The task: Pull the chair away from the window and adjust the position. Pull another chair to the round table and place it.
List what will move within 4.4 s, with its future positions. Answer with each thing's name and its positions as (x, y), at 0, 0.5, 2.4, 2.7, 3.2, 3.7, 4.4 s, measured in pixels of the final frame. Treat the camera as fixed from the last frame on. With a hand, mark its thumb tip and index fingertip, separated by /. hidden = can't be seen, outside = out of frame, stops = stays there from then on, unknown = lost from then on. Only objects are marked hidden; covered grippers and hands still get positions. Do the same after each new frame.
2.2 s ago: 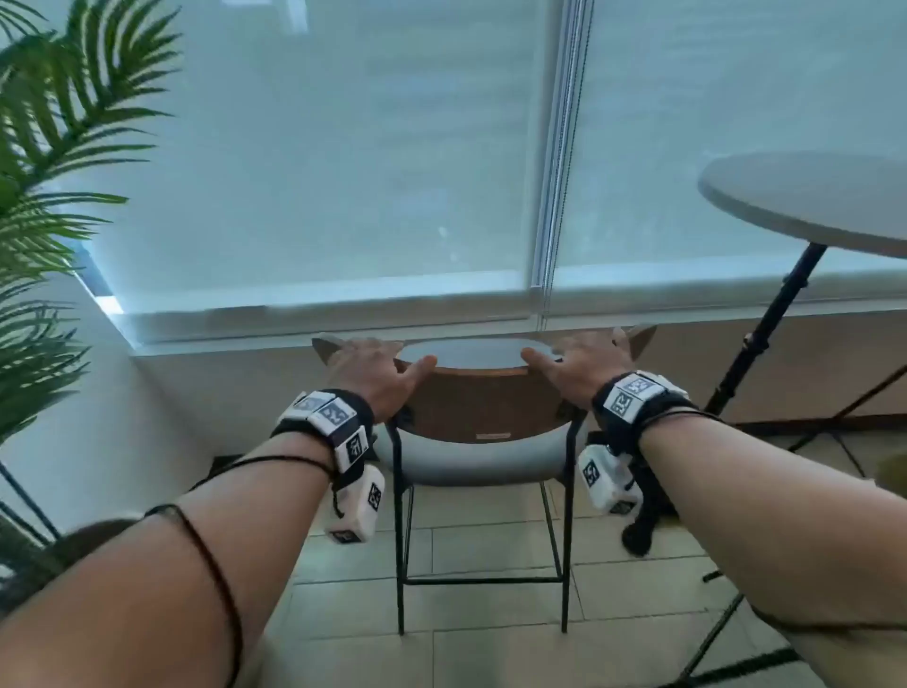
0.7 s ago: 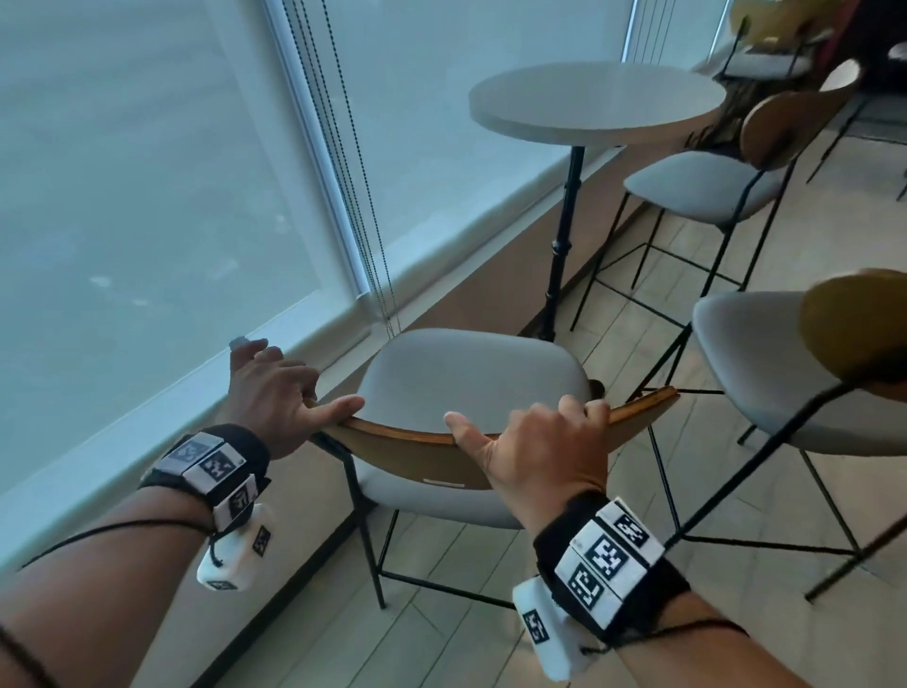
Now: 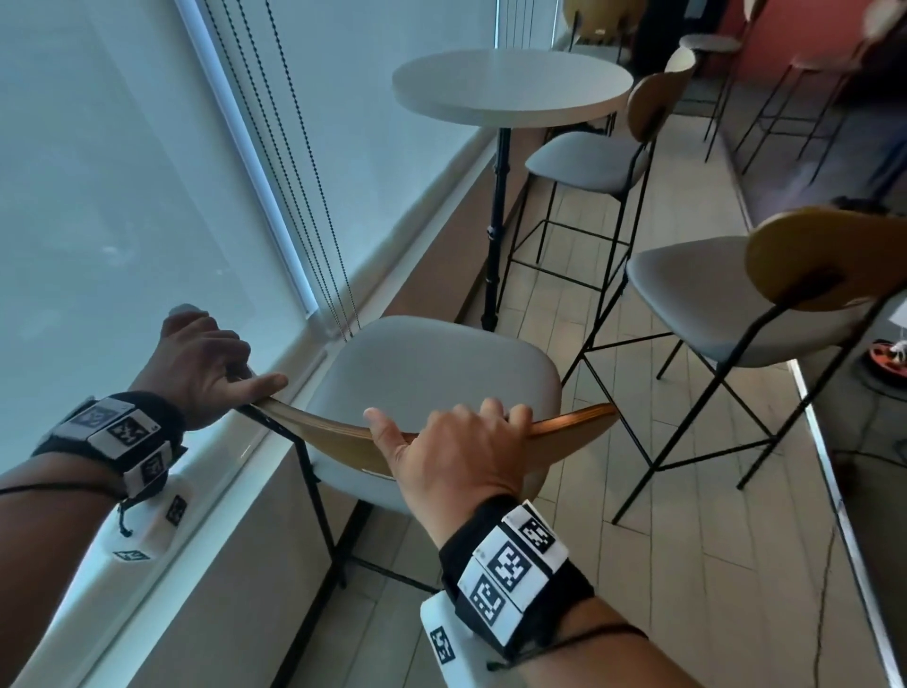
gray bar chair with wooden backrest: (737, 305) (737, 305) (737, 305) (737, 305) (738, 306) (726, 303) (698, 276)
right hand: (374, 409)/(445, 457) (352, 402)/(423, 466) unknown

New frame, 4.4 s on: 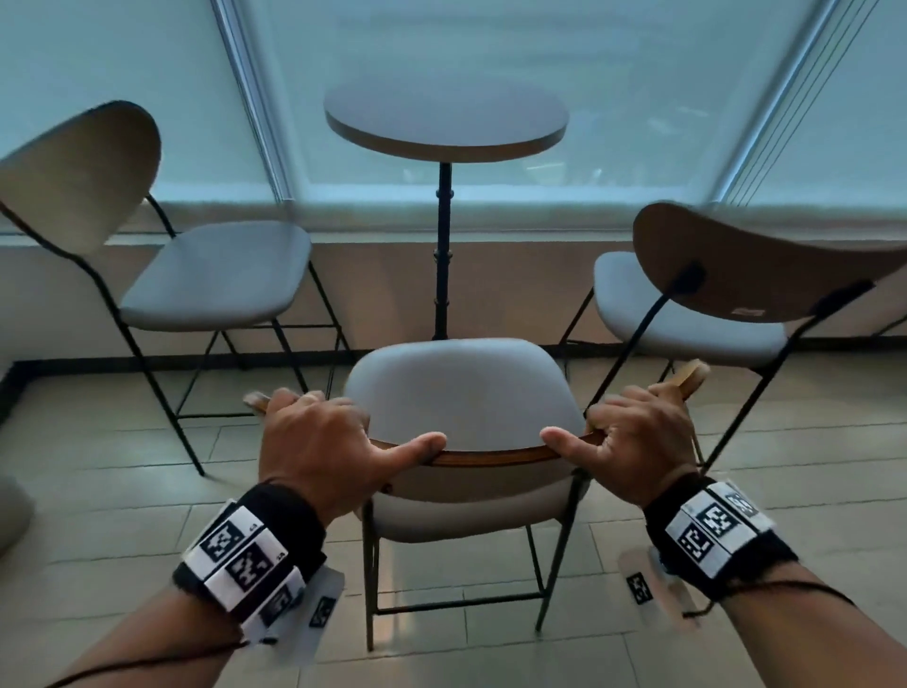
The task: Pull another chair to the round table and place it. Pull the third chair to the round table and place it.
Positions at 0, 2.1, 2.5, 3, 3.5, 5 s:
gray bar chair with wooden backrest: (465, 433) (474, 416) stops
gray bar chair with wooden backrest: (690, 312) (690, 312) (690, 312) (696, 311) (700, 309) (638, 275)

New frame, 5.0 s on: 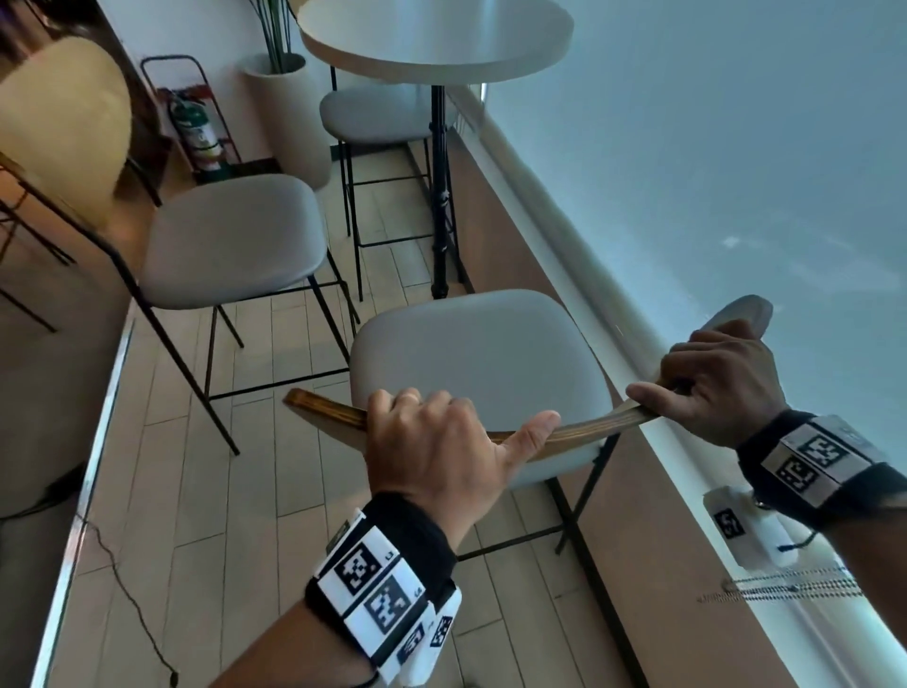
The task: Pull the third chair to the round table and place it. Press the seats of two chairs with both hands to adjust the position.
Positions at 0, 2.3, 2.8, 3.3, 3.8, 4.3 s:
gray bar chair with wooden backrest: (482, 383) (502, 395) (502, 395) (514, 392) (523, 379) (535, 376)

